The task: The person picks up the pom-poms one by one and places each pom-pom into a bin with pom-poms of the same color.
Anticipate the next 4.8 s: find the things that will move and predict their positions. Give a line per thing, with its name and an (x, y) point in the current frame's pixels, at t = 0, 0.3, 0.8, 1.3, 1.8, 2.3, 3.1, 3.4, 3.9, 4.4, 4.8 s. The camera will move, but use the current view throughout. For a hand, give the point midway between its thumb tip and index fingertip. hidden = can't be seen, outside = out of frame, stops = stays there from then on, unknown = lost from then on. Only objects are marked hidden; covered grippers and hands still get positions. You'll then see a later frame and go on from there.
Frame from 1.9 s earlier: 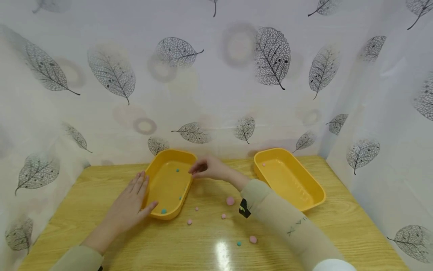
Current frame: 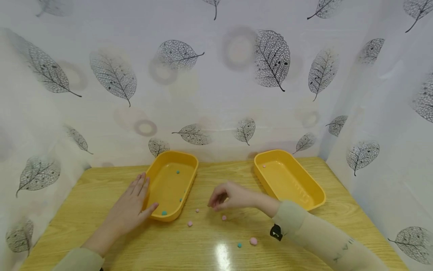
right hand: (211, 209) (217, 214) (223, 222) (227, 227) (231, 235) (234, 242) (237, 250) stops

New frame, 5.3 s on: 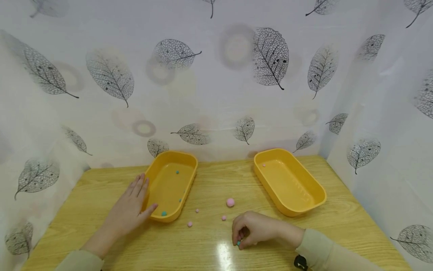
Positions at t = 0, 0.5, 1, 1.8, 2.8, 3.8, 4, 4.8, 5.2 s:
small teal pom-pom: (239, 242) (238, 241) (235, 238) (227, 221) (212, 202) (193, 191) (189, 189) (179, 184) (175, 183)
right hand: (237, 248) (235, 246) (232, 241) (224, 223) (211, 204) (191, 192) (188, 190) (178, 186) (175, 184)

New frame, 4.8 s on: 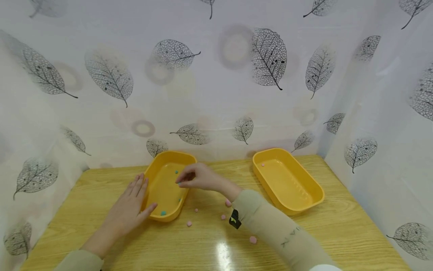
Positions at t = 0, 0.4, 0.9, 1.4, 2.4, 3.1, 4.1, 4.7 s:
small teal pom-pom: (179, 184) (175, 182) (176, 179) (178, 180) (182, 192) stops
right hand: (177, 185) (174, 184) (175, 179) (176, 181) (176, 182) (177, 181) (196, 173) (212, 174)

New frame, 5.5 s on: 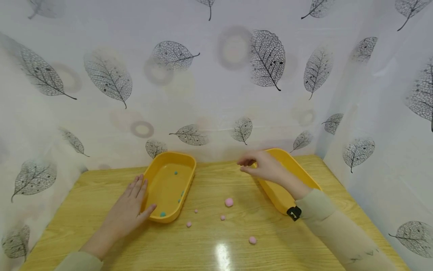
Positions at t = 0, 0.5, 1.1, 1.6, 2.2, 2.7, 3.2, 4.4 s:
right hand: (240, 167) (261, 163) (292, 167) (302, 172) (304, 176) (302, 178) stops

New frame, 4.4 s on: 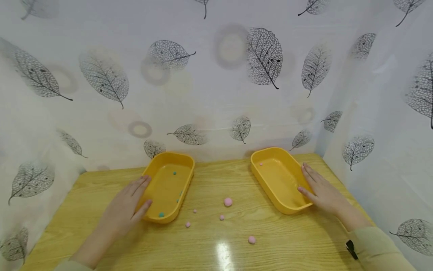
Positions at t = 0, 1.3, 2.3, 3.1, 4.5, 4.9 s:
left hand: (150, 190) (166, 213) (183, 231) (187, 232) (188, 233) (191, 233)

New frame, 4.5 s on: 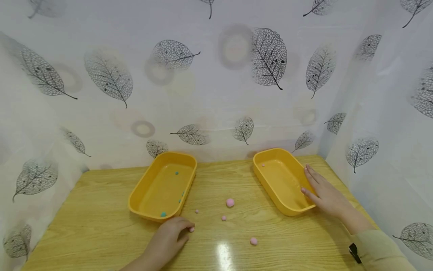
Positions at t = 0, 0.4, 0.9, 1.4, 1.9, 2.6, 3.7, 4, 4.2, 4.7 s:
medium pink pom-pom: (191, 230) (192, 231) (192, 231) (195, 230) (202, 229) (221, 222) (248, 199) (256, 191) (260, 185) (268, 179)
left hand: (190, 233) (193, 233) (193, 232) (197, 232) (205, 231) (224, 222) (250, 199) (258, 191) (262, 185) (270, 179)

